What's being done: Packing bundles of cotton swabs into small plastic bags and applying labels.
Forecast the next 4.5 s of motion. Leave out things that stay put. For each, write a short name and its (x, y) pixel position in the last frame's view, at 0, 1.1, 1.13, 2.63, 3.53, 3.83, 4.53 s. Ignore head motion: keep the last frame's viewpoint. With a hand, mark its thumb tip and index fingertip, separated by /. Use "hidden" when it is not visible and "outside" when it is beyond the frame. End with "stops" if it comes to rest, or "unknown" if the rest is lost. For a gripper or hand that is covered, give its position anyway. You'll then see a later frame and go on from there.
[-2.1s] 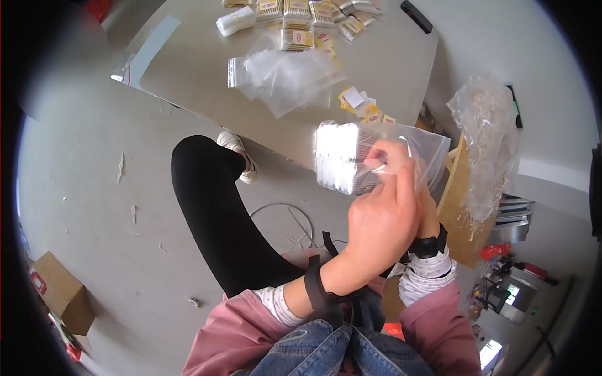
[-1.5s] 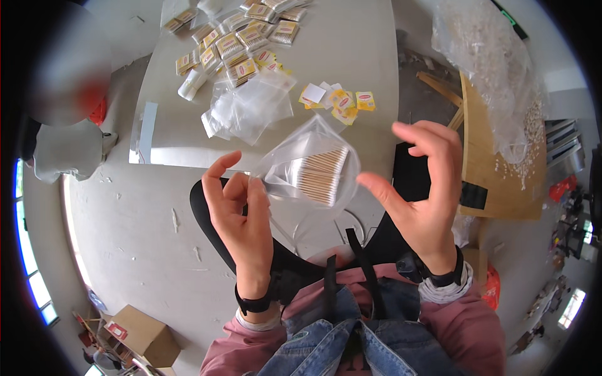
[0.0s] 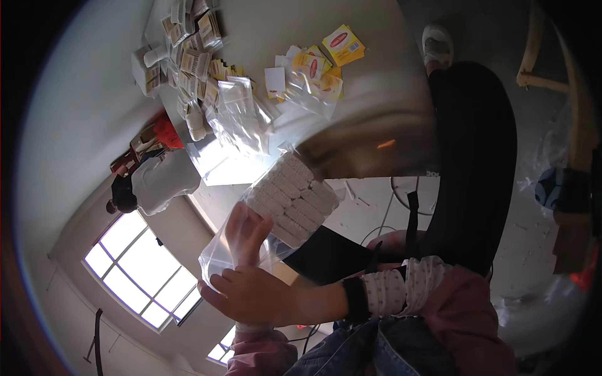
large clear plastic bag of cotton swab packs: (273, 211) (278, 211) (278, 211) (279, 211) (277, 203) (280, 201) (279, 184)
left hand: (267, 217)/(252, 222) (283, 231)/(268, 229) (284, 231)/(268, 229) (282, 232)/(267, 228) (282, 208)/(264, 221) (281, 207)/(265, 214) (290, 187)/(290, 177)
right hand: (222, 300)/(203, 279) (225, 321)/(202, 287) (226, 323)/(202, 288) (217, 314)/(200, 287) (195, 331)/(181, 286) (202, 342)/(185, 291) (287, 199)/(266, 166)

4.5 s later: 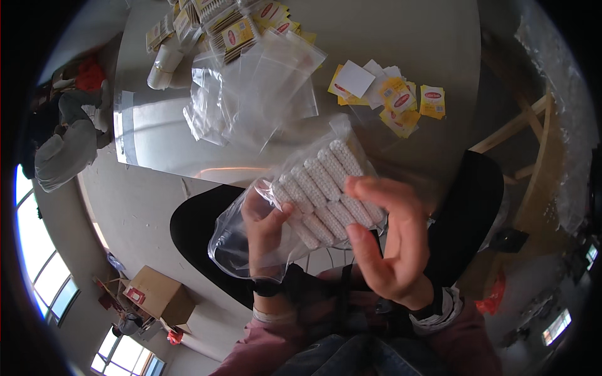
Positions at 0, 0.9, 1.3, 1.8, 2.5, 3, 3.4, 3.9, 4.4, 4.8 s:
large clear plastic bag of cotton swab packs: (301, 199) (306, 195) (311, 199) (296, 213) (350, 195) (386, 246) (351, 234) (381, 196) (375, 190) (411, 187)
left hand: (289, 205)/(278, 189) (303, 206)/(286, 192) (303, 205)/(286, 191) (229, 237)/(257, 224) (442, 254)/(424, 238) (361, 329)/(397, 324) (422, 334)/(416, 336) (431, 350)/(431, 345) (429, 352)/(429, 345) outside/(443, 367)
right hand: (355, 225)/(365, 180) (374, 171)/(384, 106) (385, 167)/(393, 112) (380, 199)/(392, 159) (357, 173)/(341, 135) (485, 252)/(509, 202) (401, 248)/(381, 237) (411, 203)/(411, 173) (404, 194)/(387, 163) (431, 223)/(432, 202)

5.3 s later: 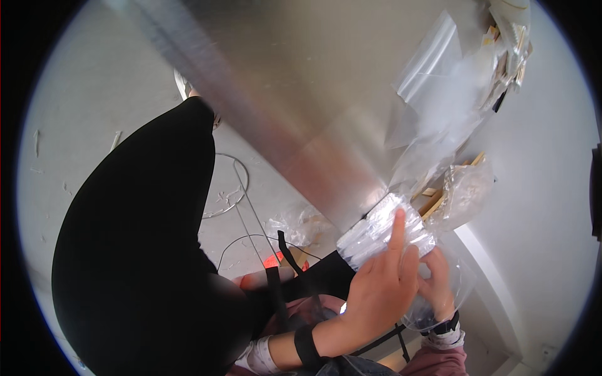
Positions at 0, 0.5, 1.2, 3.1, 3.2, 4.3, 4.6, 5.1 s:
large clear plastic bag of cotton swab packs: (400, 246) (397, 251) (401, 249) (385, 231) (385, 231) (384, 228) (385, 228) (361, 215)
left hand: (404, 270)/(405, 251) (399, 258)/(401, 253) (398, 260)/(397, 261) (385, 235)/(408, 212) (386, 234)/(408, 212) (389, 240)/(403, 214) (384, 241)/(397, 220) (347, 242)/(357, 208)
right hand: (406, 271)/(409, 260) (407, 277)/(406, 263) (407, 269)/(413, 257) (365, 239)/(380, 218) (365, 239)/(380, 218) (364, 239)/(377, 217) (364, 239)/(376, 216) (363, 233)/(377, 212)

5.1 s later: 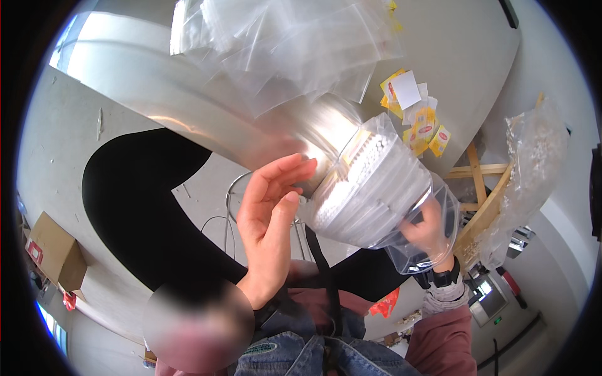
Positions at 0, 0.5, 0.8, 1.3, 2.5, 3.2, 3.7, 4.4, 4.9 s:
large clear plastic bag of cotton swab packs: (378, 193) (385, 190) (389, 189) (381, 186) (371, 237) (355, 218) (356, 219) (349, 231) (370, 199)
left hand: (292, 197)/(296, 156) (324, 229)/(326, 173) (334, 198)/(334, 147) (409, 294)/(433, 260) (425, 339)/(455, 337) (428, 345)/(458, 332) (425, 342)/(461, 333) (412, 348)/(446, 344) (421, 337)/(450, 327)
right hand: (389, 216)/(397, 185) (388, 206)/(400, 177) (387, 206)/(400, 178) (384, 206)/(393, 185) (397, 223)/(393, 168) (385, 198)/(340, 158) (382, 203)/(351, 162) (397, 213)/(386, 160) (406, 196)/(415, 124)

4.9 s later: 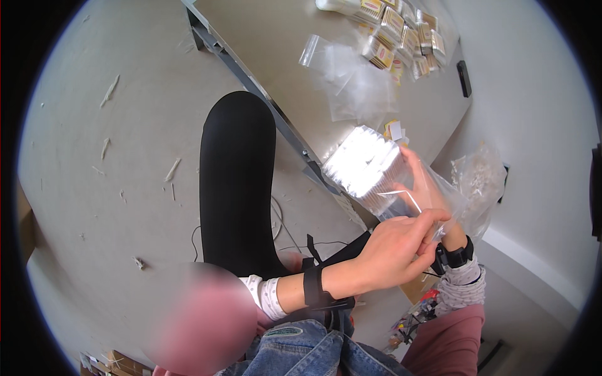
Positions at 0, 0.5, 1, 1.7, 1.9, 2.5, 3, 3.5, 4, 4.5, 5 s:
large clear plastic bag of cotton swab packs: (384, 175) (385, 173) (397, 174) (434, 189) (439, 175) (440, 189) (437, 196) (417, 189) (384, 176) (380, 169) (389, 167)
small cotton swab pack with yellow label: (420, 68) (420, 68) (420, 68) (420, 68) (420, 68) (402, 85) (431, 127) (417, 148) (390, 184) (382, 175) hidden
left hand: (429, 245)/(444, 216) (431, 242)/(446, 214) (410, 213)/(442, 196) (426, 170)/(422, 154) (433, 153)/(426, 148) (428, 164)/(422, 147) (432, 169)/(423, 152) (444, 203)/(452, 193) (438, 217)/(453, 197) (440, 224)/(452, 210) (444, 210)/(458, 182)
right hand: (395, 184)/(401, 145) (396, 185)/(400, 150) (447, 212)/(465, 179) (450, 188)/(462, 176) (457, 167)/(455, 154) (411, 95)/(411, 77) (430, 141)/(434, 125) (408, 208)/(412, 185) (397, 179)/(408, 151) (394, 187)/(402, 163) (426, 230)/(418, 214)

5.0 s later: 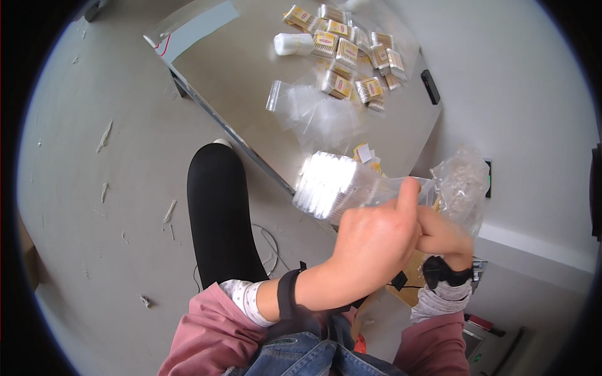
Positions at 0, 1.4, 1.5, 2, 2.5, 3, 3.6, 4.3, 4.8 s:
large clear plastic bag of cotton swab packs: (348, 190) (347, 196) (339, 197) (338, 194) (349, 187) (342, 183) (336, 184) (343, 187) (351, 186)
small cotton swab pack with yellow label: (370, 89) (350, 214) (341, 216) (337, 213) hidden hidden hidden hidden hidden
small cotton swab pack with yellow label: (376, 103) (376, 103) (376, 103) (376, 103) (376, 103) (378, 108) (439, 112) (367, 178) (364, 180)
left hand: (406, 217)/(413, 191) (405, 235)/(416, 197) (401, 233)/(411, 195) (398, 228)/(409, 195) (396, 217)/(407, 183) (388, 209)/(401, 177) (381, 201)/(390, 168) (399, 228)/(406, 203) (421, 238)/(430, 206)
right hand: (399, 239)/(389, 226) (382, 228)/(375, 211) (368, 222)/(361, 204) (355, 217)/(351, 199) (399, 121)/(397, 96) (373, 120)/(383, 100) (442, 124)/(443, 113) (379, 197)/(379, 164) (375, 207)/(379, 195)

